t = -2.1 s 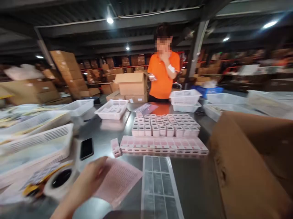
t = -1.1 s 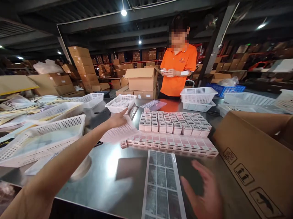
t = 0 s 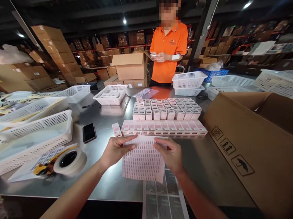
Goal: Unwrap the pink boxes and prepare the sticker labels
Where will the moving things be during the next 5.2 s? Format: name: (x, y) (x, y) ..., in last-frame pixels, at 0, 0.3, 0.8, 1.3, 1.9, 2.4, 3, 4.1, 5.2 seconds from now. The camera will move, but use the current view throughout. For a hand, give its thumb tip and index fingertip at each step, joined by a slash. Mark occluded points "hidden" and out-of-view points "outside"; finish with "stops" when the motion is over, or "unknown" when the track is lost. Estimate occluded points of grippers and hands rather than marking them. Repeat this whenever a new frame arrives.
white sheet of small text stickers: (144, 159) (149, 150) (151, 149) (154, 161) (147, 172) (143, 172) (126, 181) (139, 187) (152, 179)
large open cardboard box: (254, 146) (254, 146) (254, 146) (254, 146) (254, 146) (254, 146) (254, 146) (254, 146) (229, 142)
left hand: (136, 146)/(137, 136) (138, 145)/(138, 139) (140, 146)/(140, 149) (143, 157)/(146, 158) (147, 156)/(148, 147) (143, 161)/(143, 165) (118, 168)/(119, 156) (133, 161)/(140, 159) (140, 162)/(138, 163)
right hand: (154, 142)/(154, 139) (160, 145)/(160, 139) (165, 148)/(163, 150) (156, 158)/(155, 154) (152, 156)/(151, 153) (153, 164)/(152, 164) (148, 172)/(150, 180) (174, 163)/(178, 153) (174, 150)/(175, 144)

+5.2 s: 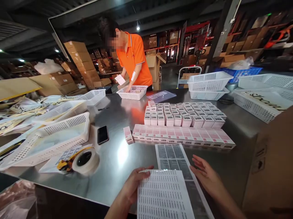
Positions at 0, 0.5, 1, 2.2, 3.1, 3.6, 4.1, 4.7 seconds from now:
white sheet of small text stickers: (164, 196) (153, 188) (148, 185) (145, 184) (146, 188) (151, 175) (149, 177) (143, 198)
large open cardboard box: (272, 167) outside stops
left hand: (151, 173)/(148, 174) (157, 166)/(149, 161) (151, 164)/(148, 163) (151, 165)/(147, 165) (151, 169)/(147, 166) (151, 170)/(148, 162) (153, 174)/(151, 167) (155, 182)/(154, 178)
right hand: (190, 164)/(191, 156) (166, 174)/(163, 167) (165, 171)/(162, 163) (168, 171)/(167, 178) (170, 178)/(170, 185) unknown

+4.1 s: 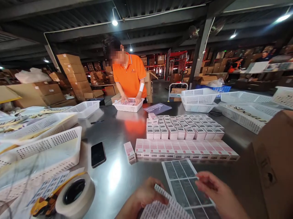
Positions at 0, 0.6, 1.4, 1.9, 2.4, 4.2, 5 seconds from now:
white sheet of small text stickers: (164, 209) outside outside outside outside hidden outside
sheet of large gray labels: (189, 190) (189, 190) (189, 205) (191, 207) (198, 212) (178, 181) (194, 209)
left hand: (169, 204)/(164, 194) (174, 216)/(171, 209) (172, 212)/(170, 210) (172, 212)/(170, 211) (174, 214)/(171, 211) unknown
right hand: (194, 181)/(195, 180) (181, 168)/(188, 165) (180, 176)/(185, 168) (180, 176)/(184, 168) (183, 170)/(189, 166) (185, 170)/(190, 177) (186, 169)/(189, 180)

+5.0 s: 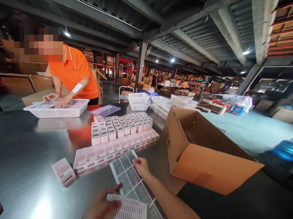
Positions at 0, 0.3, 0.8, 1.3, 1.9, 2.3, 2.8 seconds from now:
white sheet of small text stickers: (126, 209) outside outside outside outside outside (122, 217)
sheet of large gray labels: (135, 184) (141, 197) (124, 181) (125, 175) (124, 174) (126, 171) (125, 164)
right hand: (131, 157)/(133, 164) (134, 154)/(134, 158) (132, 159)/(135, 163) (134, 159)/(135, 164) (135, 159)/(135, 163) (135, 161)/(136, 162) (133, 178)/(133, 172)

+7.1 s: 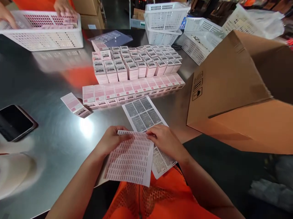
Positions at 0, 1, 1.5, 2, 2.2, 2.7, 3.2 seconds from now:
white sheet of small text stickers: (131, 158) (126, 164) (124, 170) (126, 168) (127, 168) hidden hidden
left hand: (135, 136)/(130, 137) (134, 147)/(133, 147) (135, 151)/(132, 151) (136, 150)/(134, 150) (136, 151)/(135, 150) (137, 155)/(136, 149) (137, 158)/(134, 149)
right hand: (148, 136)/(147, 137) (158, 134)/(159, 132) (153, 145)/(160, 139) (153, 146)/(159, 140) (154, 147)/(159, 141) (157, 144)/(158, 137) (162, 137)/(165, 132)

